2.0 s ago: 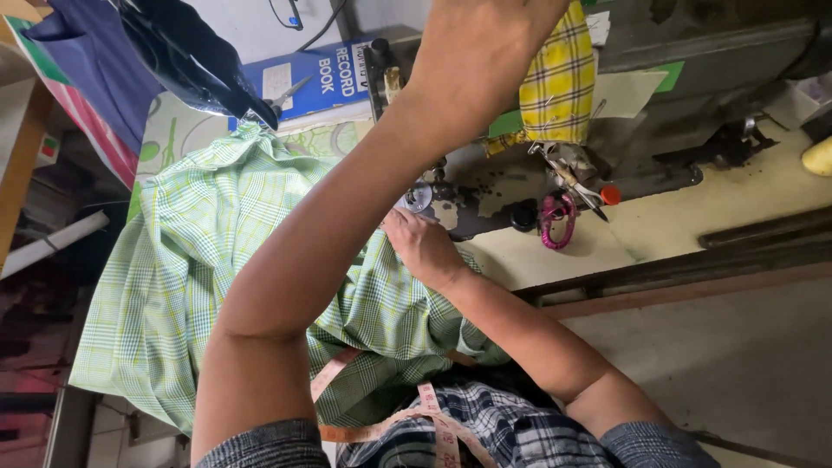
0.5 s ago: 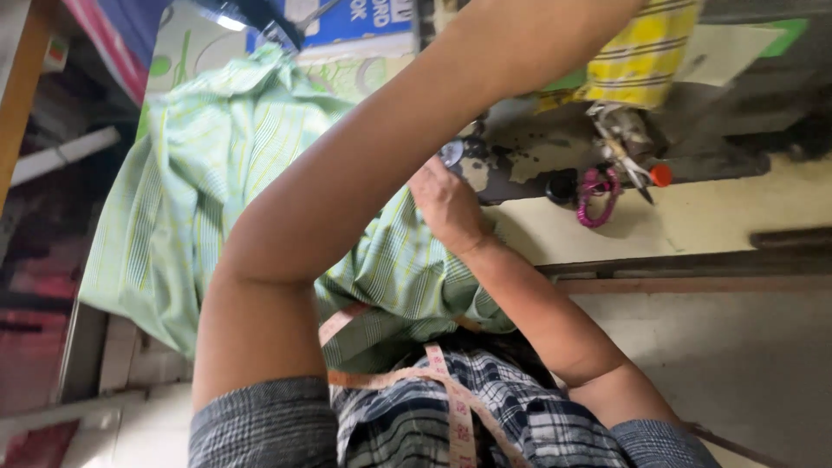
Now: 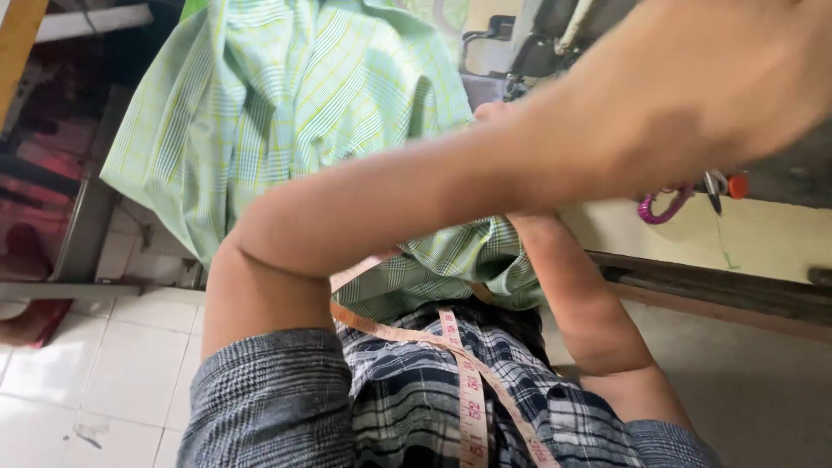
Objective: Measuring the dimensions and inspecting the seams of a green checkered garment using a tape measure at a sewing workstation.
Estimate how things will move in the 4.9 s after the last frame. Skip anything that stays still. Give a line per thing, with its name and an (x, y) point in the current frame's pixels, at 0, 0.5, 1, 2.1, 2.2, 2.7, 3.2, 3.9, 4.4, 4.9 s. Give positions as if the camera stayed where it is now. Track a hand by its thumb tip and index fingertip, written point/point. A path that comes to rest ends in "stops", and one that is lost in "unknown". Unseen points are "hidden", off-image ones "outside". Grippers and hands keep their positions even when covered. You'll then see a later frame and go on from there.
green checkered garment: (318, 117) (300, 158) (299, 160) (292, 163) (290, 167) (287, 174) (286, 172) (296, 166) (303, 167) (297, 161)
left hand: (733, 55)/(759, 99) (458, 150)/(463, 146) (457, 143)/(459, 140) (451, 139)/(453, 142) (449, 138)/(452, 140) (444, 137)/(448, 138) (445, 136)/(447, 138) (445, 139)/(451, 138) (448, 141)/(455, 138) (454, 142)/(457, 136)
right hand: (479, 129)/(477, 128) (485, 114)/(485, 110) (490, 112)/(490, 110) (475, 107)/(485, 108) (474, 109)/(483, 108) (466, 110)/(475, 113) (466, 112)/(474, 115) (482, 118)/(485, 116) (492, 125)/(486, 126) (484, 126)/(476, 125)

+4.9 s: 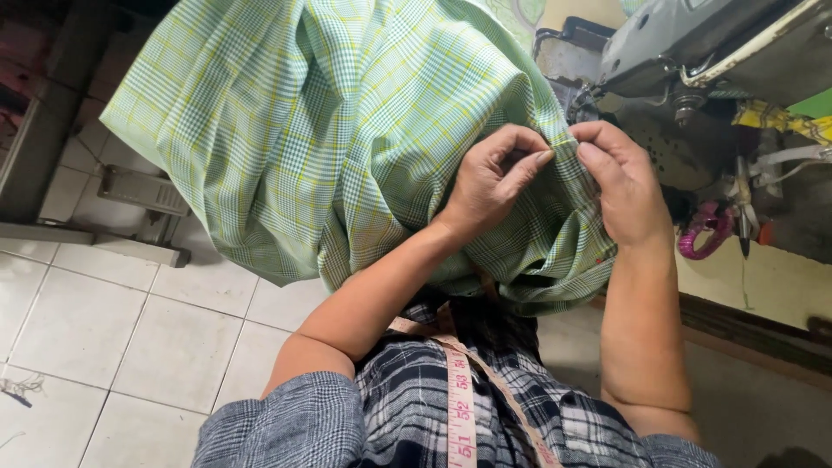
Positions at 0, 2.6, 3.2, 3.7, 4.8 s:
green checkered garment: (361, 143) (467, 172) (446, 168) (456, 165) (463, 195)
pink tape measure: (450, 342) hidden hidden hidden (343, 392)
left hand: (548, 154)/(550, 148) outside outside (451, 130)/(469, 56) (284, 351)/(296, 347)
right hand: (580, 143)/(566, 138) (789, 156)/outside (617, 145)/(616, 146) (621, 154)/(626, 151) (624, 137)/(635, 133)

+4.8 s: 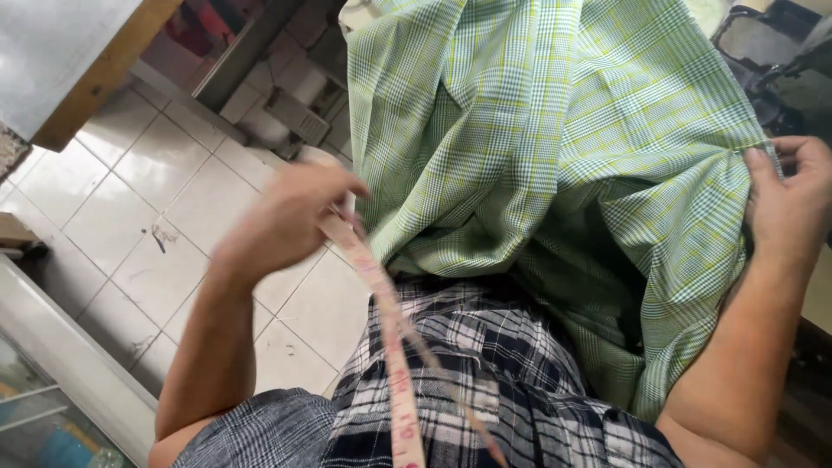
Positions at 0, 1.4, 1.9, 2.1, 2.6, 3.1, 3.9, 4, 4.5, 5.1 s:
green checkered garment: (553, 175) (543, 162) (538, 160) (551, 152) (564, 151) (579, 155) (572, 160) (573, 159) (562, 158) (550, 152)
pink tape measure: (383, 292) hidden (423, 202) (436, 181) (443, 204) (435, 185) (435, 197) (433, 197) (437, 208) (447, 221)
right hand: (753, 154)/(769, 151) (756, 163)/(759, 162) (751, 163)/(760, 161) (749, 163)/(758, 162) (750, 161)/(761, 163) (751, 176)/(759, 161) (740, 176)/(748, 167) (740, 177)/(748, 169) stops

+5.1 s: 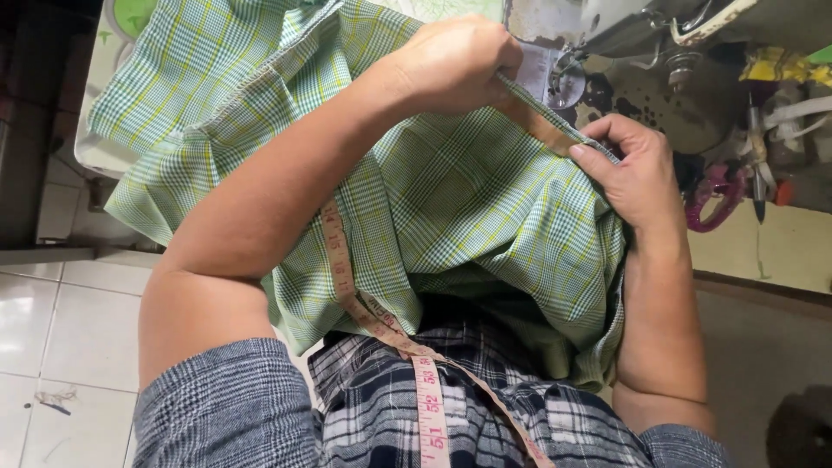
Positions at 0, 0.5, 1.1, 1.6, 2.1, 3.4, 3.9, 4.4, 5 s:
green checkered garment: (397, 189) (392, 184) (386, 185) (372, 182) (358, 197) (331, 197) (353, 218) (381, 227) (379, 228)
pink tape measure: (341, 266) (343, 267) (349, 269) (448, 378) (406, 361) stops
left hand: (516, 111)/(500, 85) (531, 117)/(492, 88) (504, 95)/(492, 88) (433, 388)/(390, 382) (496, 119)/(496, 94) (488, 138)/(472, 153) (443, 142)/(441, 139) (470, 147)/(470, 135) (468, 148)/(469, 144)
right hand: (572, 149)/(578, 147) (557, 134)/(554, 108) (525, 97)/(524, 100) (521, 99)/(519, 100) (506, 101)/(502, 98) (320, 42)/(344, 37) (430, 70)/(440, 65) (483, 117)/(485, 116) (476, 141)/(483, 130)

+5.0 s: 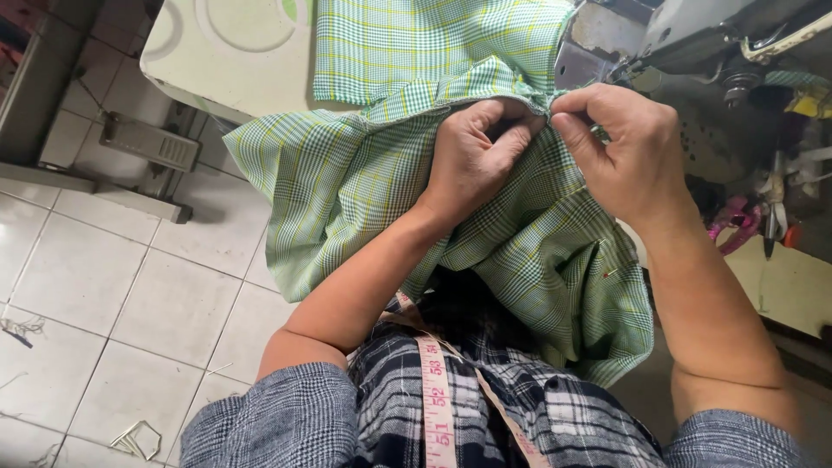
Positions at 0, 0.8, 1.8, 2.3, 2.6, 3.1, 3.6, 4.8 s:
green checkered garment: (435, 189) (445, 182) (438, 154) (446, 167) (455, 171) (461, 154) (445, 158) (464, 151)
left hand: (538, 127)/(539, 123) (384, 198)/(351, 147) outside (568, 93)/(600, 46) (575, 173)/(590, 149) (579, 153)/(617, 105) (583, 136)/(591, 115) (588, 117)/(581, 121)
right hand: (550, 118)/(557, 111) (545, 94)/(546, 93) (581, 126)/(580, 122) (609, 114)/(607, 116) (594, 121)/(592, 115) (603, 131)/(604, 140) (605, 130)/(608, 129) (613, 162)/(613, 153)

